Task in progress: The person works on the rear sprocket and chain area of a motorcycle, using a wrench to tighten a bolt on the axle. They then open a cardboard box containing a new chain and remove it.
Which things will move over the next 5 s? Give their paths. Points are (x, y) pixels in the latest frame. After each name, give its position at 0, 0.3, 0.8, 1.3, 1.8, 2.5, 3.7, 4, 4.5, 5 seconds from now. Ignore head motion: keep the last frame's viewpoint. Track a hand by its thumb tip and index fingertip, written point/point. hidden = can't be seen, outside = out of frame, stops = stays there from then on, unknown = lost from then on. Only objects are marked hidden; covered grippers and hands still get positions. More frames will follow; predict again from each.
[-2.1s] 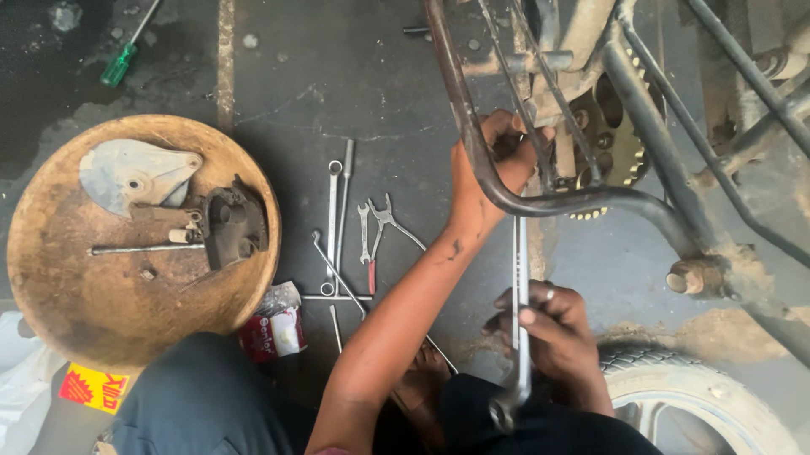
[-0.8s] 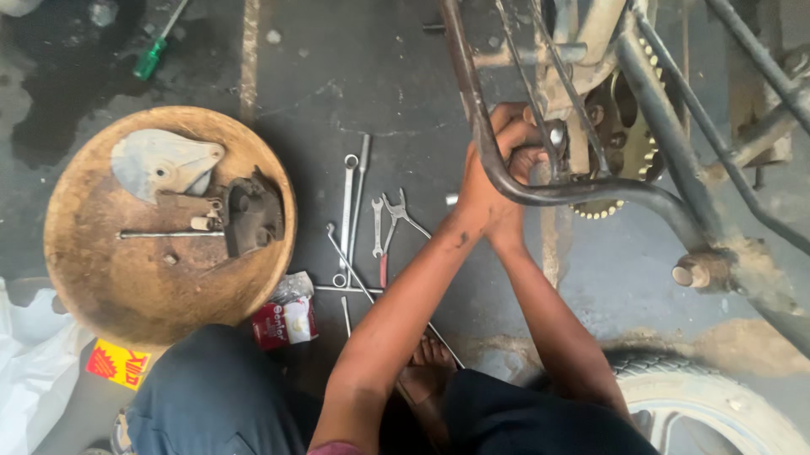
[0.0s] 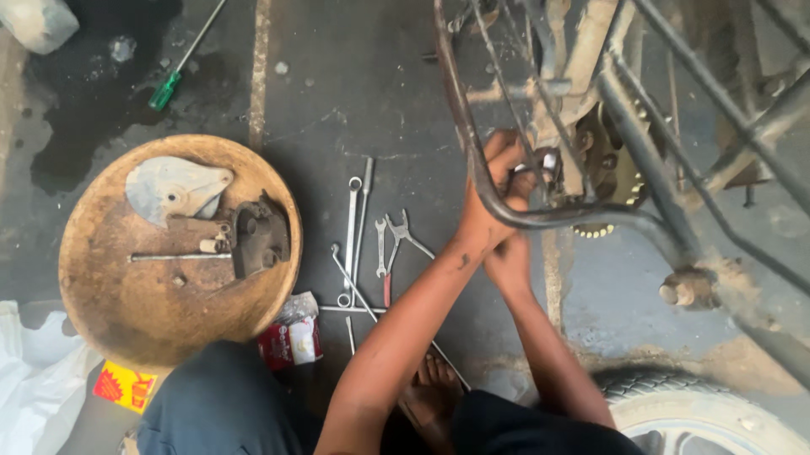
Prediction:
large offset ring wrench: (516, 202) (489, 228) (520, 287) (522, 249) (534, 294) (480, 222) (495, 228) (527, 287) (509, 207) (524, 269)
left hand: (539, 169)/(545, 152) (529, 167)/(519, 157) (553, 157)/(532, 159) (543, 167)/(530, 136) (553, 151)/(548, 158) (500, 170)/(500, 147) (518, 165)/(513, 148) (548, 148)/(532, 148) (548, 169)/(544, 143) (539, 151)/(533, 154)
right hand: (472, 221)/(482, 200) (474, 248)/(480, 243) (514, 334)/(502, 324) (515, 280)/(519, 271) (532, 319)/(522, 290) (454, 208)/(468, 210) (479, 244)/(485, 242) (523, 311)/(509, 292) (473, 222)/(478, 217) (511, 305)/(510, 286)

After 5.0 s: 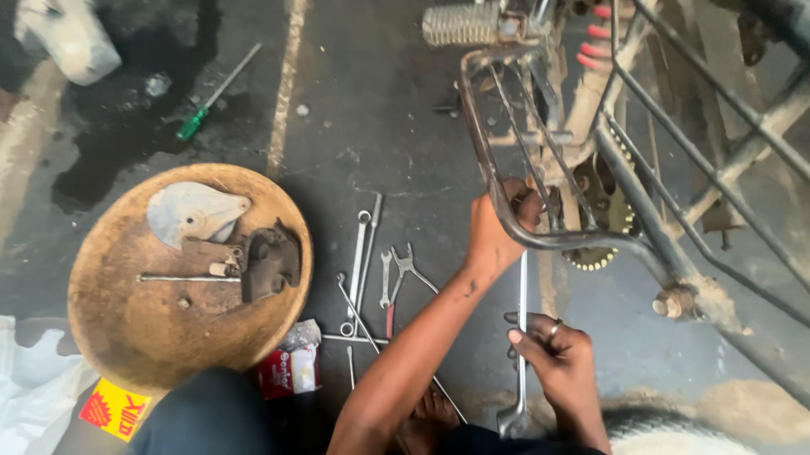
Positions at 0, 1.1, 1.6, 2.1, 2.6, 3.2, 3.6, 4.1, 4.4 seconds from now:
large offset ring wrench: (523, 303) (511, 294) (526, 320) (501, 231) (523, 308) (532, 305) (521, 287) (523, 299) (513, 300)
left hand: (536, 193)/(531, 196) (530, 200)/(522, 192) (549, 198)/(542, 195) (541, 213)/(545, 191) (549, 183)/(538, 183) (554, 193)/(546, 193) (556, 196)/(543, 179) stops
right hand: (510, 338)/(509, 320) (494, 325)/(496, 307) (512, 355)/(504, 337) (496, 212)/(487, 201) (513, 355)/(504, 309) (523, 364)/(515, 334) (502, 333)/(506, 296) (494, 331)/(517, 303) (484, 322)/(515, 292)

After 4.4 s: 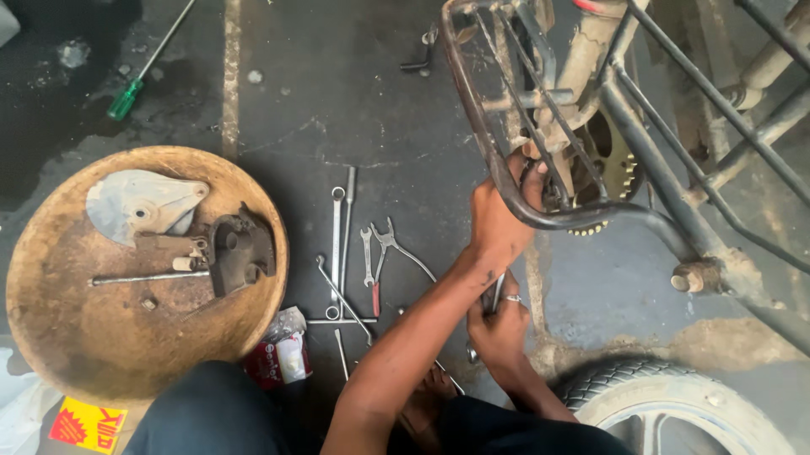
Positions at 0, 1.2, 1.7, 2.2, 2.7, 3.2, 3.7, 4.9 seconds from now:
large offset ring wrench: (500, 268) (475, 267) stops
left hand: (539, 163)/(530, 144) outside/(273, 411) (277, 402)/(273, 371) (269, 391)/(270, 356) (270, 396)/(268, 360) (275, 402)/(274, 363) (311, 412)/(314, 363) outside
right hand: (472, 292)/(501, 259) (516, 321)/(530, 343) (575, 208)/(594, 201) (569, 172)/(568, 178) (556, 176)/(567, 186) (543, 175)/(566, 181) (659, 253)/(702, 190) (298, 418)/(304, 374)

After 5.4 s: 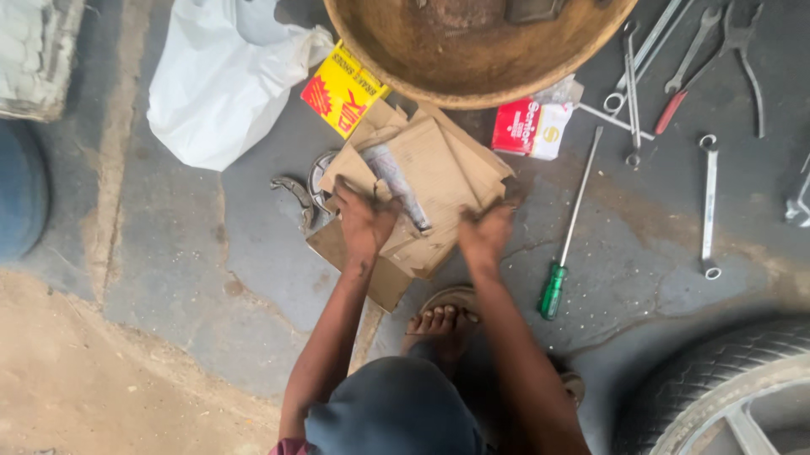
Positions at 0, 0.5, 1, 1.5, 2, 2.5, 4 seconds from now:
brown cardboard box: (408, 200) (463, 216) (467, 218) (467, 216) (466, 213) (472, 217) (464, 226)
chain in white printed plastic packet: (395, 185) (395, 185) (395, 185) (395, 185) (395, 185) (395, 185) (464, 242)
left hand: (409, 190)/(329, 161) (428, 218)/(428, 167) (463, 262)/(475, 222) (444, 268)/(440, 222) (436, 260)/(417, 203) (422, 259)/(408, 210) (454, 160)/(423, 103)
right hand: (460, 194)/(511, 172) (529, 240)/(599, 231) (482, 240)/(516, 207) (489, 263)/(535, 202) (486, 272)/(478, 237) (460, 267)/(467, 251) (454, 219)/(478, 199)

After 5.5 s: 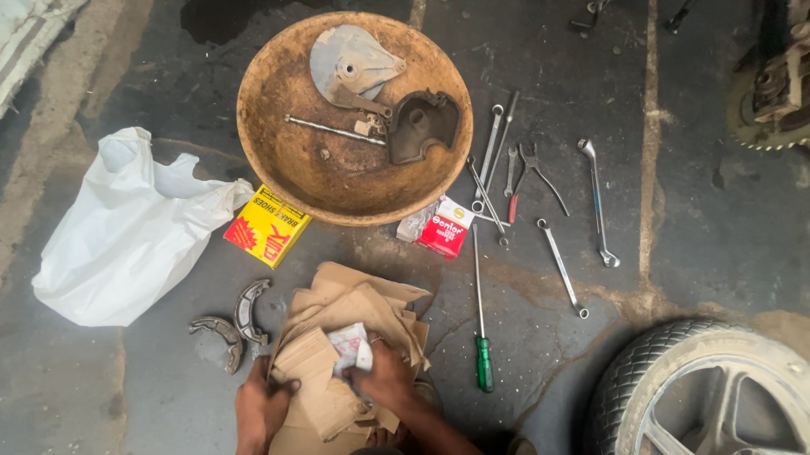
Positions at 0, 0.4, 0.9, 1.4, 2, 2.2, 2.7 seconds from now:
brown cardboard box: (344, 360) (327, 368) (339, 357) (349, 351) (353, 348) (360, 354) (378, 353)
chain in white printed plastic packet: (351, 354) (332, 372) (350, 369) (359, 365) (357, 358) (367, 363) (367, 363)
left hand: (304, 370)/(281, 338) (295, 395)/(265, 372) (300, 376)/(269, 341) (316, 344)/(282, 315) (312, 300)/(281, 264) (402, 277)/(400, 233) (459, 320)/(469, 305)
right hand: (330, 367)/(354, 326) (306, 385)/(329, 326) (314, 369)/(340, 323) (325, 355)/(349, 320) (338, 385)/(353, 325) (427, 362)/(410, 332) (530, 381)/(531, 352)

